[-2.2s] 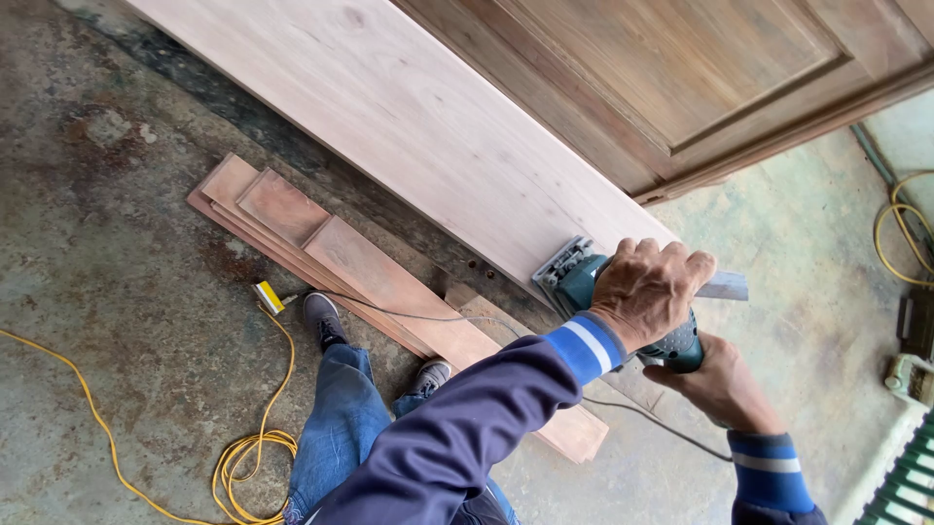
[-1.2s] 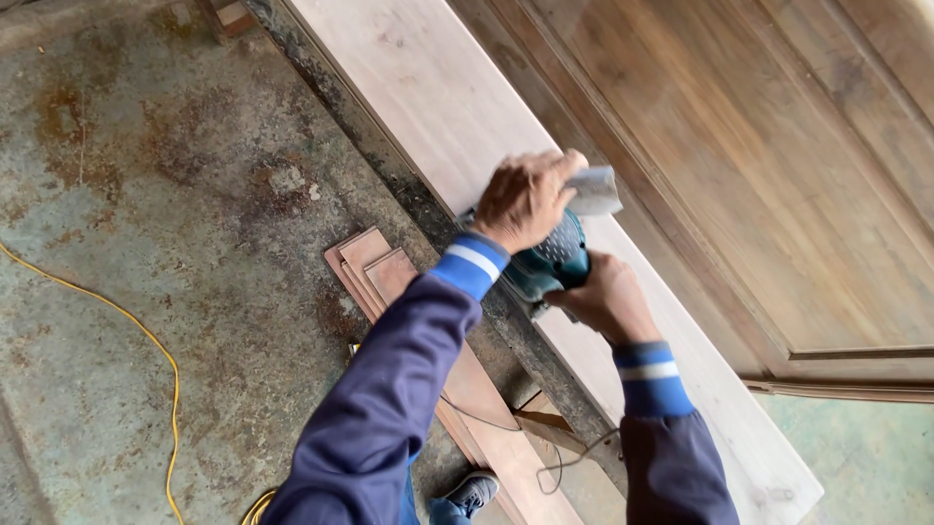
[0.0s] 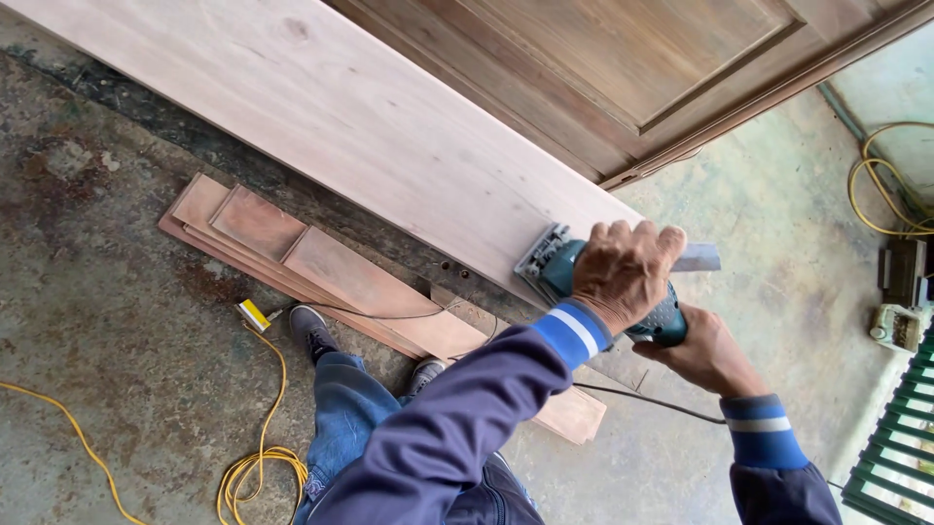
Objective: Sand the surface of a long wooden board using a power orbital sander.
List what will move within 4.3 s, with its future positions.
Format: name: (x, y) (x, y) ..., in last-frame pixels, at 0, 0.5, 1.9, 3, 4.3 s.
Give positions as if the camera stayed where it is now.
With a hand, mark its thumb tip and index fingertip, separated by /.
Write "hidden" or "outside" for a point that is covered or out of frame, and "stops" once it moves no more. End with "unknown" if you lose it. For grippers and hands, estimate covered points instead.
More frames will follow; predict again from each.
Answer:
teal orbital sander: (613, 292) (628, 287) (437, 144) (633, 220) (147, 4)
gray piece of sandpaper: (695, 258) (702, 247) (466, 53) (697, 167) outside
left hand: (667, 244)/(664, 235) (675, 243)/(675, 228) (449, 59)/(439, 30) (675, 164)/(671, 161) outside
right hand: (638, 349)/(655, 329) (652, 333)/(668, 317) (470, 187)/(483, 173) (662, 272)/(673, 256) (178, 56)/(187, 27)

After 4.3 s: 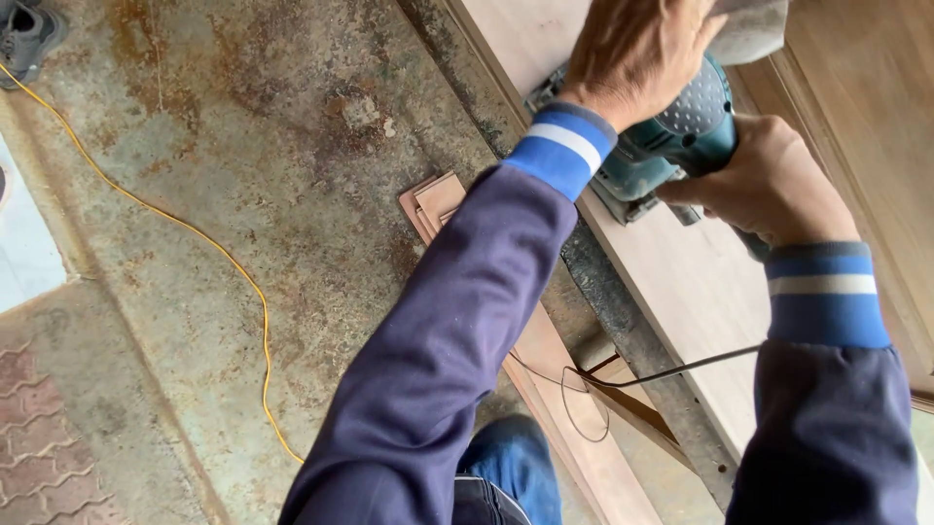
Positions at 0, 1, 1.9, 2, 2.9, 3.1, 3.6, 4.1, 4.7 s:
teal orbital sander: (664, 131) (669, 247) (561, 103) (601, 146) (718, 298) (680, 200) (626, 51) (725, 298) (789, 471)
gray piece of sandpaper: (747, 29) (746, 204) (602, 61) (652, 101) (814, 278) (750, 165) outside (817, 277) (925, 508)
left hand: (730, 18)/outside (734, 186)/(728, 187) (591, 50)/(591, 48) (635, 88)/(641, 89) (800, 254)/(791, 250) (737, 147)/(729, 145) outside (793, 253)/(794, 250) (906, 478)/(888, 464)
right hand: (671, 195)/(686, 166) (671, 300)/(692, 282) (561, 161)/(587, 139) (600, 214)/(621, 193) (706, 364)/(736, 365) (677, 264)/(700, 247) (629, 124)/(643, 100) (711, 367)/(735, 369) outside

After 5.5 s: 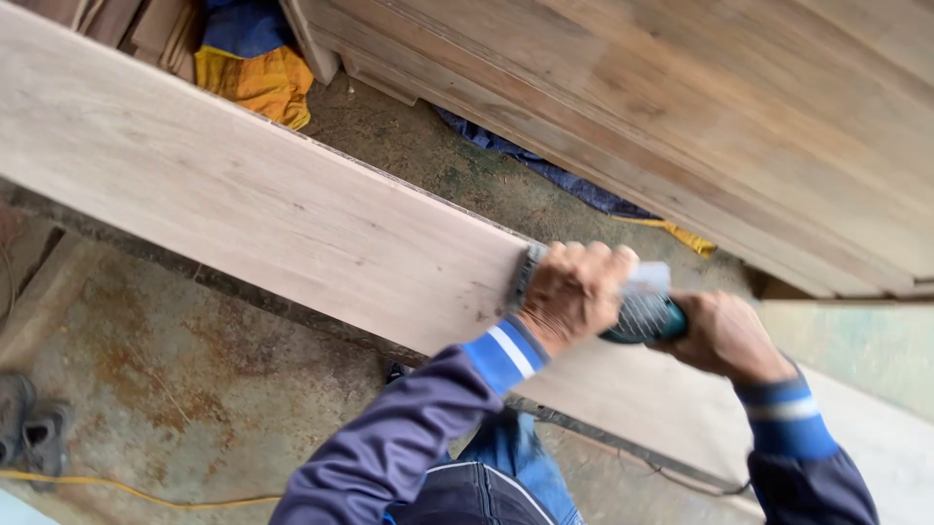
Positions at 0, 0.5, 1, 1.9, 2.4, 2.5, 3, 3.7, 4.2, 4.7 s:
teal orbital sander: (613, 306) (483, 236) (633, 344) (833, 473) (634, 377) (590, 362) (448, 333) (745, 502) (838, 524) (731, 464)
gray piece of sandpaper: (647, 277) (495, 190) (678, 320) outside (668, 357) (615, 336) (460, 295) (823, 519) outside (801, 476)
left hand: (620, 269)/(617, 261) (482, 193)/(478, 181) (648, 318)/(652, 299) (908, 470)/(886, 456) (644, 349)/(646, 335) (598, 330)/(600, 316) (445, 291)/(445, 286) (790, 498)/(788, 487) outside (768, 457)/(766, 446)
right hand: (648, 344)/(660, 315) (524, 282)/(532, 245) (670, 387)/(677, 353) outside/(889, 510) (662, 418)/(674, 385) (626, 407)/(633, 367) (512, 369)/(506, 348) outside outside (758, 506)/(783, 491)

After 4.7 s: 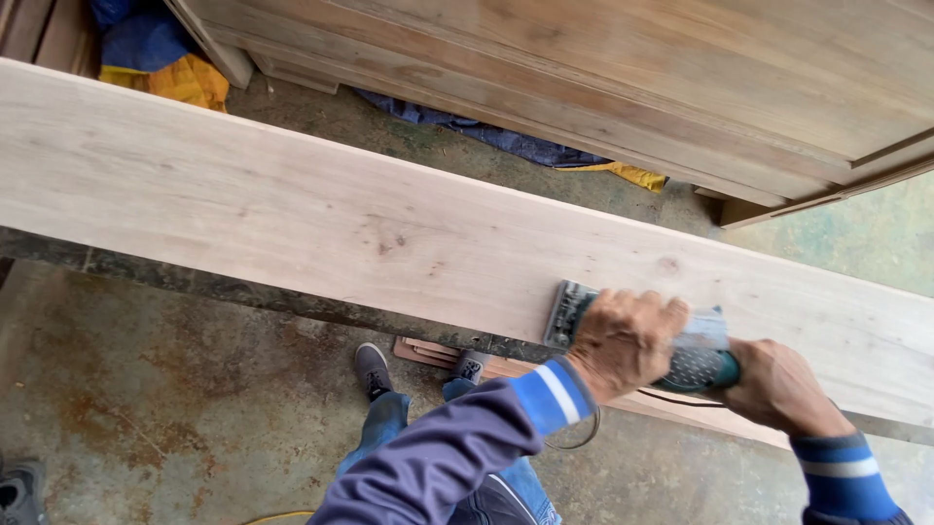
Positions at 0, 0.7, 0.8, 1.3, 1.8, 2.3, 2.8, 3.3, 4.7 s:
teal orbital sander: (657, 349) (524, 351) (599, 363) (768, 385) (677, 326) (541, 257) (745, 292) (778, 332) (377, 268)
gray piece of sandpaper: (702, 328) (513, 315) (602, 340) (839, 373) (710, 303) (541, 214) (814, 262) (862, 305) (359, 219)
left hand: (669, 318)/(669, 311) (507, 315)/(505, 305) (595, 336)/(599, 321) (795, 364)/(803, 353) (680, 298)/(695, 278) (525, 220)/(532, 203) (786, 249)/(769, 250) (826, 293)/(807, 288) (344, 227)/(340, 208)
right hand: (700, 390)/(722, 371) (590, 369)/(567, 347) (664, 392)/(638, 358) (798, 429)/(805, 407) (720, 354)/(713, 321) (595, 285)/(582, 247) (792, 341)/(804, 322) (828, 382)/(839, 360) (441, 298)/(440, 262)

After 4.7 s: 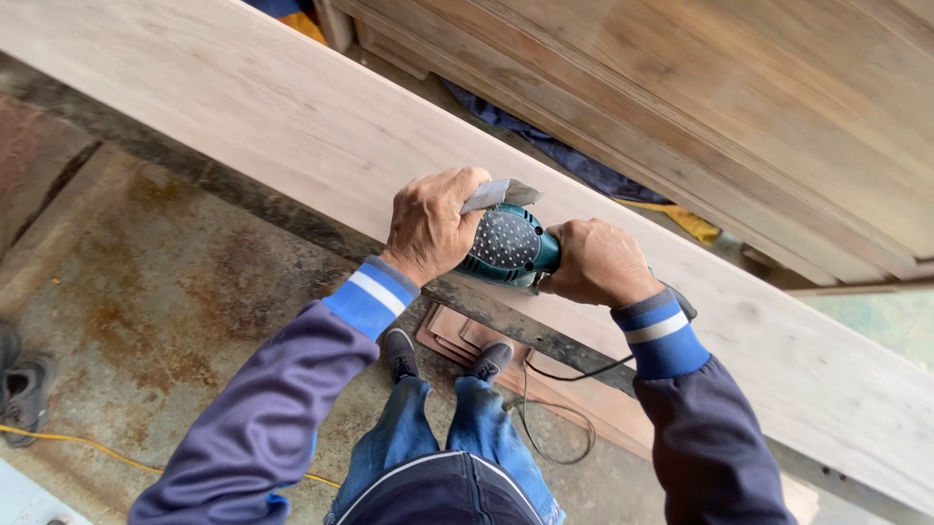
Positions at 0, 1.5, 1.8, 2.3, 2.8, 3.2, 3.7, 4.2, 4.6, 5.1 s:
teal orbital sander: (493, 244) (843, 464) (794, 438) (826, 473) (761, 407) (579, 311) (382, 225) (457, 239) (611, 282) (604, 267)
gray piece of sandpaper: (499, 194) (920, 452) (847, 419) (905, 462) (801, 380) (584, 260) (375, 142) (457, 156) (625, 219) (616, 203)
left hand: (482, 198)/(485, 180) (879, 465)/(887, 440) (808, 441)/(827, 406) (862, 477)/(874, 447) (768, 385)/(779, 368) (565, 259)/(561, 251) (350, 142)/(352, 151) (429, 160)/(430, 163) (604, 228)/(595, 220) (597, 212)/(589, 207)
right hand: (540, 284)/(543, 252) outside/(896, 500) (847, 496)/(829, 445) outside/(870, 501) (815, 452)/(801, 421) (648, 342)/(642, 326) (441, 260)/(456, 248) (503, 284)/(514, 259) (649, 329)/(669, 313) (648, 318)/(668, 304)

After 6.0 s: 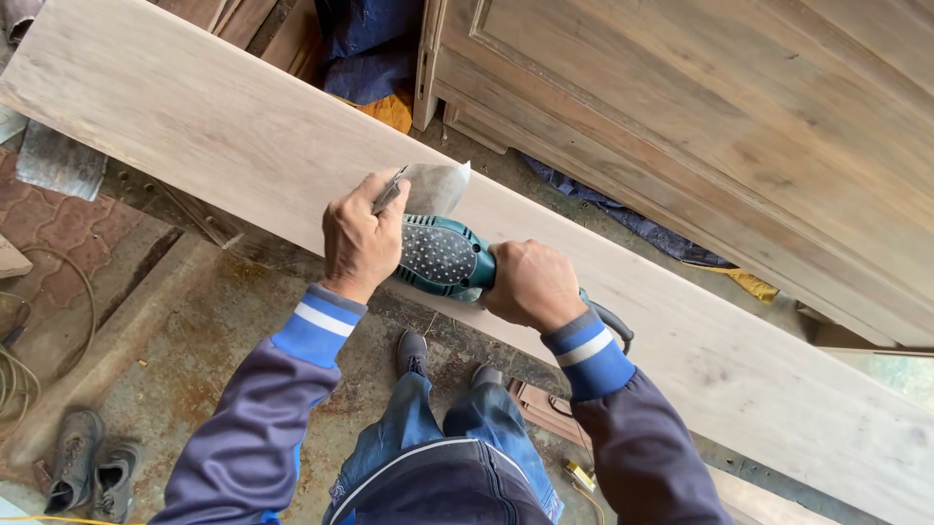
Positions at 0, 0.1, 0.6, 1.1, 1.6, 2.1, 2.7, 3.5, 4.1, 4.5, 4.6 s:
teal orbital sander: (430, 255) (467, 268) (721, 338) (766, 319) (615, 270) (424, 206) (513, 214) (830, 366) (781, 354) (629, 314) (594, 303)
gray piece of sandpaper: (430, 185) (470, 202) (796, 325) (854, 305) (653, 228) (430, 137) (530, 148) (930, 363) (868, 347) (662, 285) (622, 263)
left hand: (403, 185)/(408, 184) (442, 205)/(445, 198) (789, 309)/(762, 306) (833, 287)/(814, 284) (631, 225)/(627, 218) (414, 151)/(397, 129) (512, 157)/(500, 132) (902, 338)/(873, 341) (842, 335)/(820, 333) (650, 292)/(646, 270) (608, 271)/(606, 251)
right hand: (485, 293)/(502, 280) (511, 307)/(528, 286) (751, 390)/(766, 371) (796, 370)/(815, 356) (653, 306)/(671, 282) (467, 238)/(484, 207) (555, 249)/(572, 222) (859, 425)/(871, 396) (810, 407)/(820, 374) (667, 355)/(683, 328) (634, 336)/(653, 310)

